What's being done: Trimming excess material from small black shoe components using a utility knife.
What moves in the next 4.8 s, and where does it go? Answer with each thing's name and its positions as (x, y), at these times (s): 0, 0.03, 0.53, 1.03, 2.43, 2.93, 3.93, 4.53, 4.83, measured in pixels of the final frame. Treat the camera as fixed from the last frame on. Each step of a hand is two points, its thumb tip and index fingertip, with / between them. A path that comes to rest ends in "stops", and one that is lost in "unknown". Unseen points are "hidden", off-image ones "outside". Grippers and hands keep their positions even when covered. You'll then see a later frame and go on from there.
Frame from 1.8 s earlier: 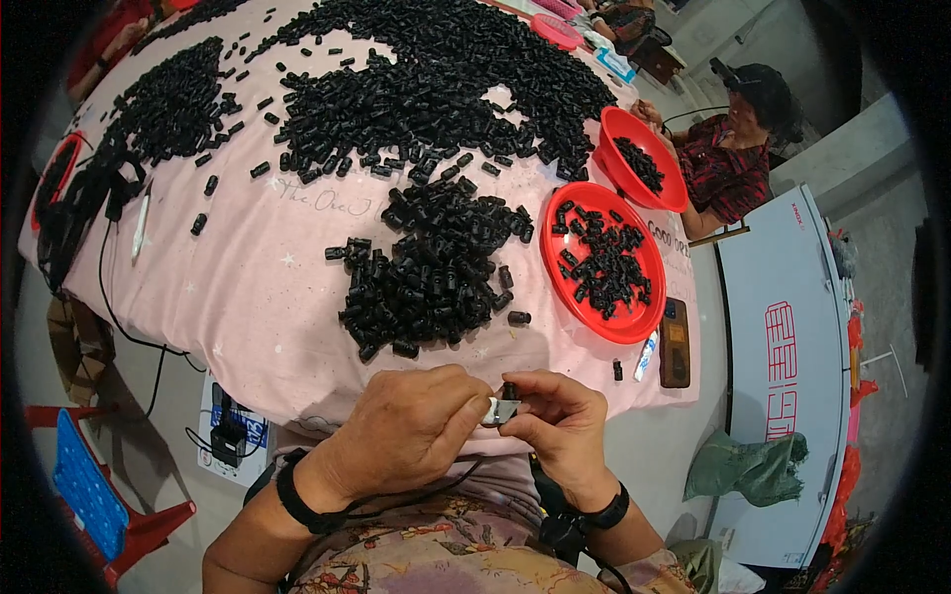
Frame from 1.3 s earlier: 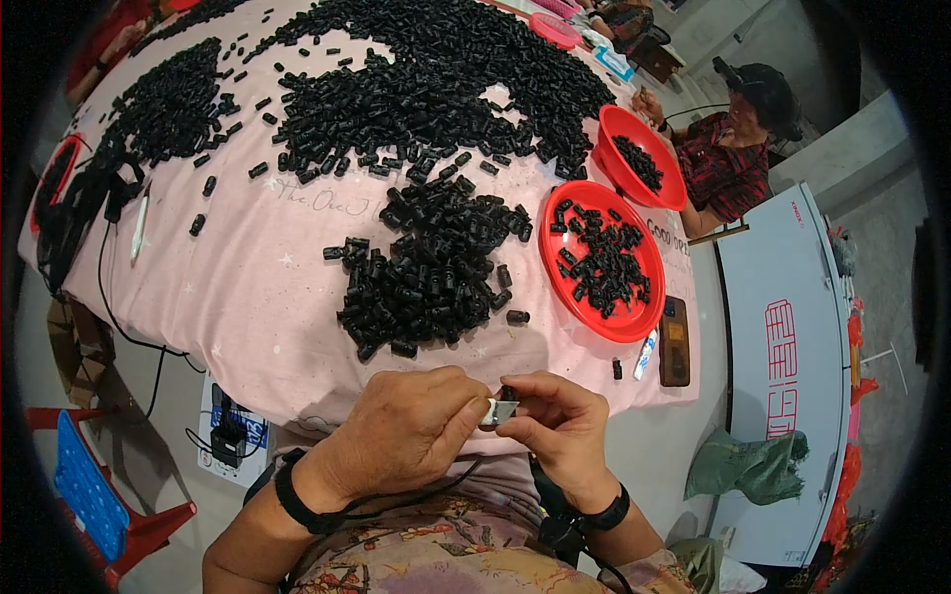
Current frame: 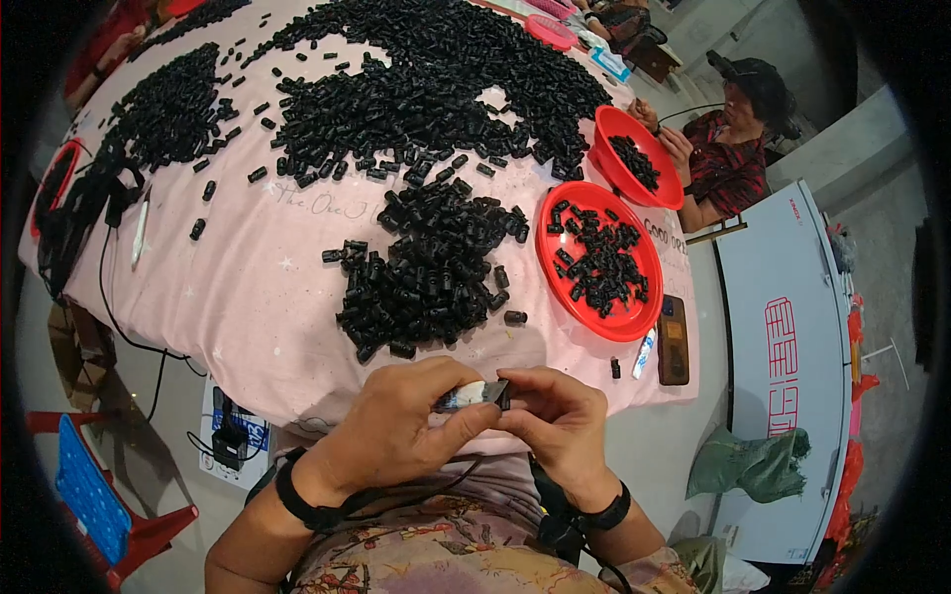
utility knife blade with taped handle: (470, 394) (470, 392) (457, 383) (477, 400) (485, 408) (487, 413) (487, 413) (482, 403) (462, 383)
left hand: (486, 406)/(477, 392) (486, 407)/(476, 394) (485, 403)/(470, 392) (463, 394)/(460, 403) (471, 398)/(470, 402) (473, 402)/(471, 406) (468, 402)/(471, 404) (467, 392)/(467, 397) (480, 395)/(474, 389)
right hand: (498, 417)/(500, 371) (498, 417)/(500, 371) (482, 420)/(479, 378) (493, 415)/(494, 372) stops

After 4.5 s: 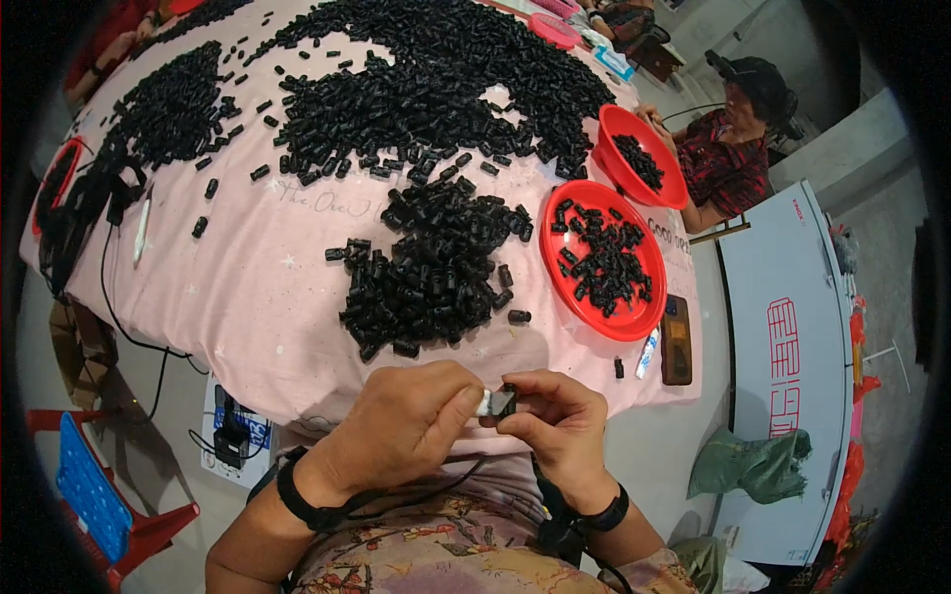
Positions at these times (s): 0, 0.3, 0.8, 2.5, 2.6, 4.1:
utility knife blade with taped handle: (484, 402) (465, 383) (467, 387) (493, 410) stops
left hand: (469, 392)/(469, 397) (483, 395)/(476, 389) (492, 408)/(478, 391) (479, 402)/(484, 402) stops
right hand: (499, 422)/(503, 377) (501, 421)/(504, 374) (487, 430)/(485, 383) (496, 427)/(507, 382) stops

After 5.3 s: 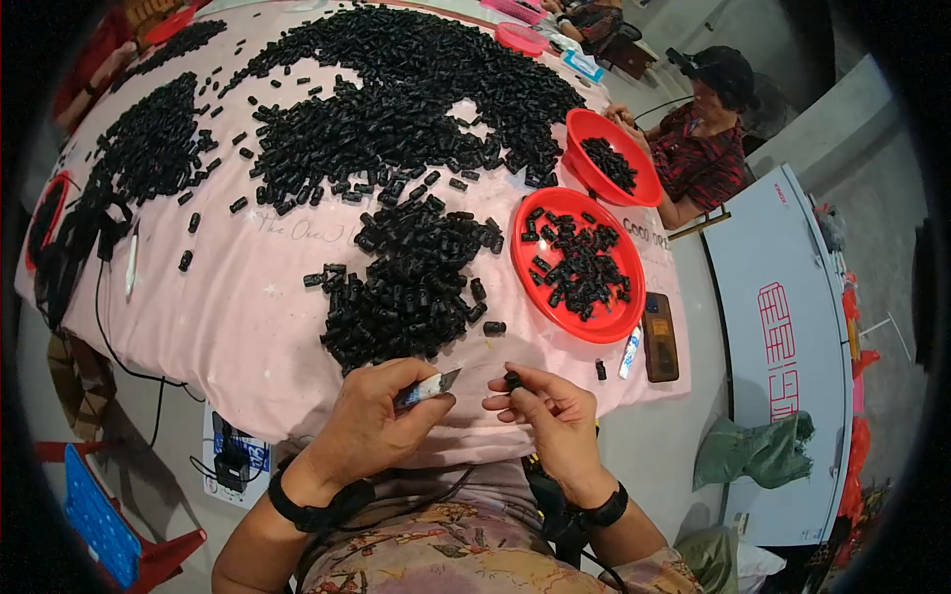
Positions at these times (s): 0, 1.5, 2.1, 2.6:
small black shoe component: (513, 382) (521, 379) (533, 374) (543, 371)
right hand: (517, 394)/(507, 366) (536, 389)/(534, 376) (539, 386)/(539, 366) (543, 379)/(546, 365)

